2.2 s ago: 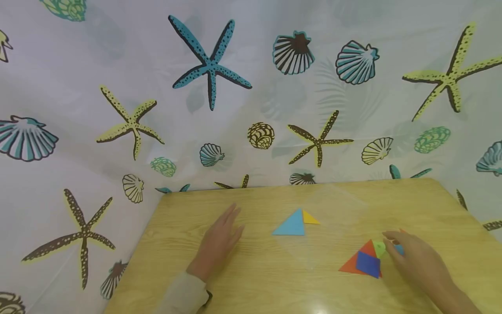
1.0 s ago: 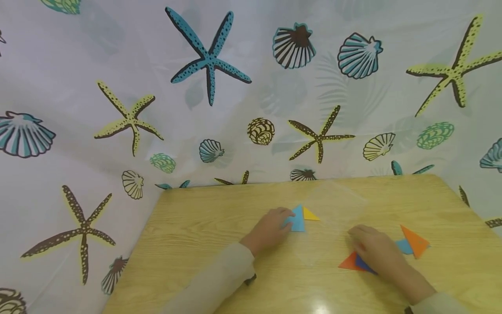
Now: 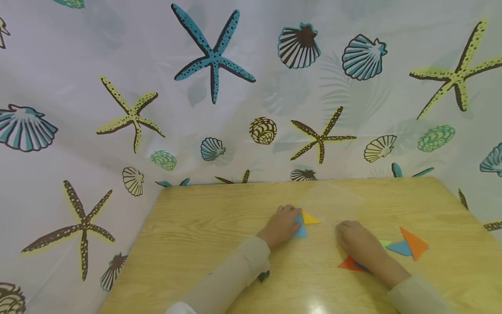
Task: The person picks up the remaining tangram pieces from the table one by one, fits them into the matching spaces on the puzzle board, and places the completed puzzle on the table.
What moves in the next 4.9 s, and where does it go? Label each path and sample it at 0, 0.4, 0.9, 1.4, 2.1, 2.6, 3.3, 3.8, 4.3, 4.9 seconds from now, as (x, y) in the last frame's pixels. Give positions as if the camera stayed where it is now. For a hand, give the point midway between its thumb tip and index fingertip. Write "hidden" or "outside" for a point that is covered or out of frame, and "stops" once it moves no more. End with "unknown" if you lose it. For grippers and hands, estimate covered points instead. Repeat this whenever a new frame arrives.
clear plastic puzzle tray: (318, 219) (314, 222) (309, 224) (302, 227) (298, 230) (296, 233) stops
large red triangle: (348, 264) (348, 264) (348, 264) (348, 264) (348, 264) (348, 264) (348, 264) (348, 264) (348, 264) (358, 272)
left hand: (300, 212) (299, 215) (297, 217) (288, 219) (284, 224) (283, 230) stops
right hand: (336, 230) (331, 227) (326, 228) (320, 230) (317, 230) (313, 230) (310, 232) (322, 234) (351, 242) (366, 242)

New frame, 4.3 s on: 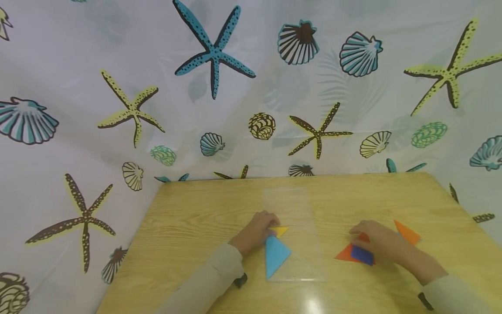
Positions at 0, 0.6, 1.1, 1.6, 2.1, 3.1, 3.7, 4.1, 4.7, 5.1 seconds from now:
large red triangle: (351, 250) (355, 253) (359, 249) (361, 250) (361, 246) (357, 245) (351, 246) (329, 260) (305, 273) (298, 274)
dark blue square: (362, 255) (362, 255) (362, 255) (362, 255) (350, 257) (349, 290) (349, 290) (349, 290) (349, 290) hidden
right hand: (347, 235) (361, 235) (354, 243) (353, 247) (356, 247) (356, 235) (350, 242) (333, 256) (313, 266) (310, 267)

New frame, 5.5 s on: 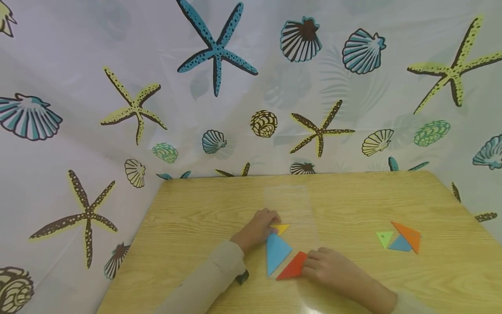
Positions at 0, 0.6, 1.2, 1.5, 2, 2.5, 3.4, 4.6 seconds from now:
right hand: (305, 266) (298, 269) (298, 268) (298, 270) (297, 270) (296, 268) (295, 266) (347, 239)

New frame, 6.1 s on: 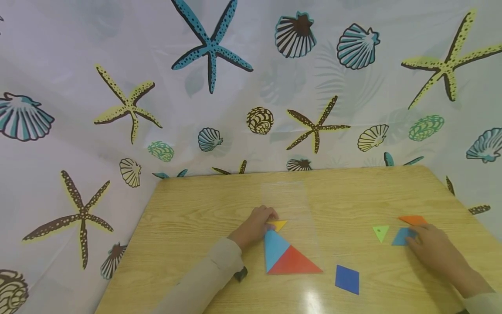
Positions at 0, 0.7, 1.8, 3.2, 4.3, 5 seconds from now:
blue parallelogram: (403, 236) (403, 236) (401, 237) (386, 231) (355, 243) (332, 248)
right hand: (399, 229) (393, 225) (391, 223) (379, 216) (346, 226) (322, 232)

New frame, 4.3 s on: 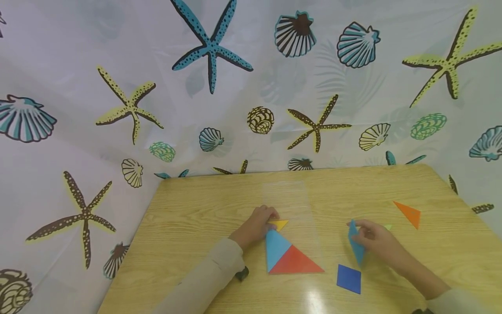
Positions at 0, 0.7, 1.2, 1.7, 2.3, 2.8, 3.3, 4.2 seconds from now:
blue parallelogram: (356, 242) (333, 247) (323, 247) (319, 247) (320, 247) (316, 247) stops
right hand: (347, 226) (323, 232) (314, 232) (311, 232) (311, 233) (308, 233) stops

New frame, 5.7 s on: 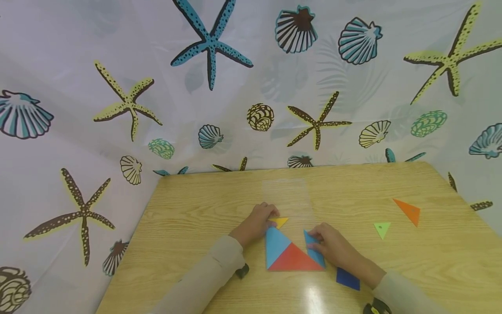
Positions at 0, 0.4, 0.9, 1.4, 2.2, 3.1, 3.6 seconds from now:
dark blue square: (347, 279) (347, 279) (347, 279) (348, 276) (348, 276) (344, 264) (328, 244)
right hand: (307, 235) (320, 235) (357, 223) (345, 260) (343, 269) (339, 250) (328, 235)

